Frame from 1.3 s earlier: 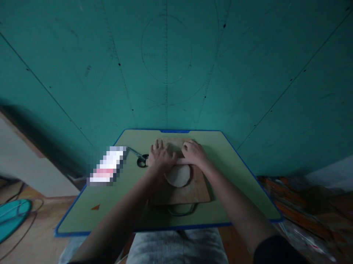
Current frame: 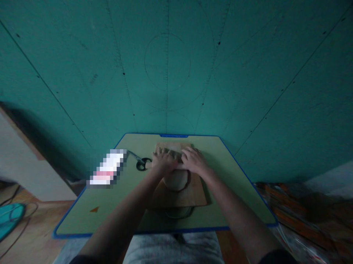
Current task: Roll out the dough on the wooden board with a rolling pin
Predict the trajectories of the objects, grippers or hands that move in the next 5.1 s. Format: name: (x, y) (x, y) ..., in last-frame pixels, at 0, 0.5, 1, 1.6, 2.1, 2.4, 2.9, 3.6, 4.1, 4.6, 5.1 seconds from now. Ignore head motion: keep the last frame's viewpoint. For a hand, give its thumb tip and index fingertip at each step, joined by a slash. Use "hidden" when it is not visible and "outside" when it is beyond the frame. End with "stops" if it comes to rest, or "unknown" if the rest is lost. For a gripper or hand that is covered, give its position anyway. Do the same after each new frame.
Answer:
wooden rolling pin: (175, 166) (174, 171) (174, 182) (175, 165) (173, 186) (173, 178) (174, 169) (175, 184) (175, 180) (174, 175) (175, 171)
round piece of white dough: (176, 178) (178, 176) (176, 174) (176, 177) (175, 176) (176, 174) (176, 179) (175, 176) (176, 174) (175, 172) (175, 170)
left hand: (177, 156)/(173, 154) (179, 168)/(177, 166) (179, 193)/(180, 177) (172, 156)/(169, 150) (173, 195)/(173, 179) (173, 174)/(171, 166) (172, 158)/(168, 159) (171, 194)/(170, 179) (174, 188)/(169, 174) (176, 189)/(172, 170) (175, 182)/(172, 166)
right hand: (182, 156)/(181, 153) (180, 165)/(181, 159) (185, 187)/(182, 171) (181, 155)/(180, 151) (185, 192)/(185, 173) (181, 177)/(182, 163) (178, 157)/(179, 159) (180, 196)/(182, 177) (180, 187)/(182, 172) (176, 181)/(178, 167) (178, 181)/(176, 163)

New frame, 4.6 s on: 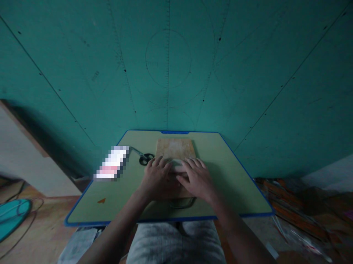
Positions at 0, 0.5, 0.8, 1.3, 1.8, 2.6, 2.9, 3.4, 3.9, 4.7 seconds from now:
wooden rolling pin: (176, 169) (176, 166) (176, 161) (176, 155) (176, 157) (176, 164) (176, 165) (176, 169) (176, 169) (176, 173)
left hand: (178, 182)/(173, 164) (176, 176)/(174, 161) (178, 169)/(173, 158) (170, 147)/(166, 144) (169, 152)/(168, 153) (171, 168)/(167, 163) (171, 175)/(167, 161) (167, 183)/(167, 166) (166, 155)/(167, 158) (166, 166)/(167, 160)
right hand: (178, 175)/(179, 162) (180, 176)/(178, 158) (180, 167)/(177, 154) (182, 147)/(182, 145) (182, 150)/(182, 152) (184, 168)/(183, 158) (186, 173)/(183, 161) (188, 180)/(183, 165) (189, 183)/(184, 167) (188, 164)/(187, 162)

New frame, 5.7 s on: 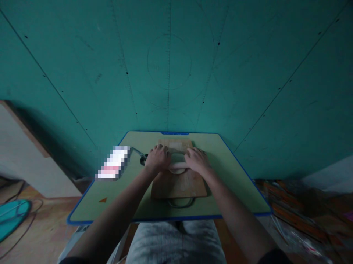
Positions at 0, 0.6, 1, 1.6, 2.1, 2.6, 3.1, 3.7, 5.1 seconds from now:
wooden rolling pin: (176, 166) (177, 162) (177, 162) (177, 159) (176, 158) (176, 157) (175, 156) (175, 156) (176, 160)
left hand: (168, 152)/(166, 152) (168, 147)/(166, 148) (167, 143)/(166, 145) (167, 142)/(167, 144) (166, 137)/(166, 139) (169, 135)/(168, 137) (169, 133)/(167, 135) (169, 133)/(168, 135) (168, 142)/(168, 145)
right hand: (187, 154)/(186, 154) (187, 148)/(186, 150) (187, 146)/(186, 148) (187, 142)/(186, 145) (185, 139)/(185, 141) (184, 138)/(184, 140) (184, 136)/(184, 138) (184, 137)/(184, 140) (182, 147)/(182, 146)

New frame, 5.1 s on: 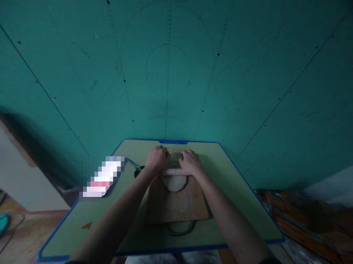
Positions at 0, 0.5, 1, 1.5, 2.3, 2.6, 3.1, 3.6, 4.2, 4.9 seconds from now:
wooden rolling pin: (174, 172) (174, 173) (174, 176) (174, 179) (174, 185) (175, 187) (175, 183) (175, 179) (175, 176) (174, 172)
left hand: (166, 152)/(166, 155) (167, 156)/(166, 157) (167, 160)/(166, 162) (169, 167)/(164, 166) (168, 180)/(166, 174) (174, 184)/(166, 175) (172, 175)/(166, 168) (170, 170)/(165, 167) (170, 165)/(166, 164) (169, 157)/(167, 157)
right hand: (181, 158)/(181, 156) (181, 161)/(181, 159) (181, 164)/(182, 162) (182, 170)/(182, 166) (179, 183)/(180, 172) (178, 192)/(180, 174) (180, 179)/(179, 170) (181, 170)/(181, 166) (182, 165)/(182, 162) (180, 158)/(181, 157)

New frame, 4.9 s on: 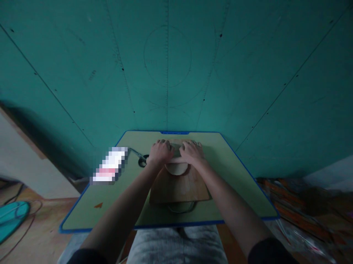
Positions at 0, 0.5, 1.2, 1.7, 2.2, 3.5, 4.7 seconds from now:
left hand: (171, 146)/(169, 147) (170, 140)/(169, 142) (169, 137)/(169, 139) (166, 140)/(160, 140) (155, 142)/(147, 144) (157, 145)/(145, 145) (173, 145)/(168, 144)
right hand: (182, 147)/(182, 146) (184, 140)/(183, 142) (184, 138)/(183, 140) (183, 144)/(184, 145) (180, 147)/(181, 146) (176, 150)/(178, 148) (180, 149)/(182, 146)

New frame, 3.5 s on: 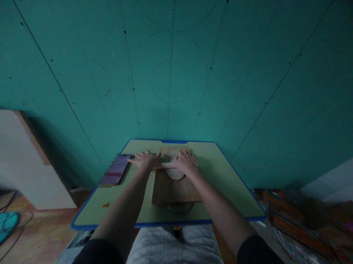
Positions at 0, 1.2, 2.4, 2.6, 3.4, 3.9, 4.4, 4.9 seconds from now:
left hand: (159, 152)/(148, 153) (173, 152)/(168, 152) (171, 148)/(168, 149) (171, 150)/(167, 150) (171, 159)/(167, 162) (172, 162)/(168, 164) (173, 168)/(165, 165) (172, 173)/(162, 169)
right hand: (176, 157)/(178, 156) (179, 156)/(182, 154) (182, 150)/(183, 149) (181, 152)/(182, 150) (181, 159)/(182, 163) (180, 160)/(183, 163) (179, 168)/(185, 167) (183, 177)/(186, 167)

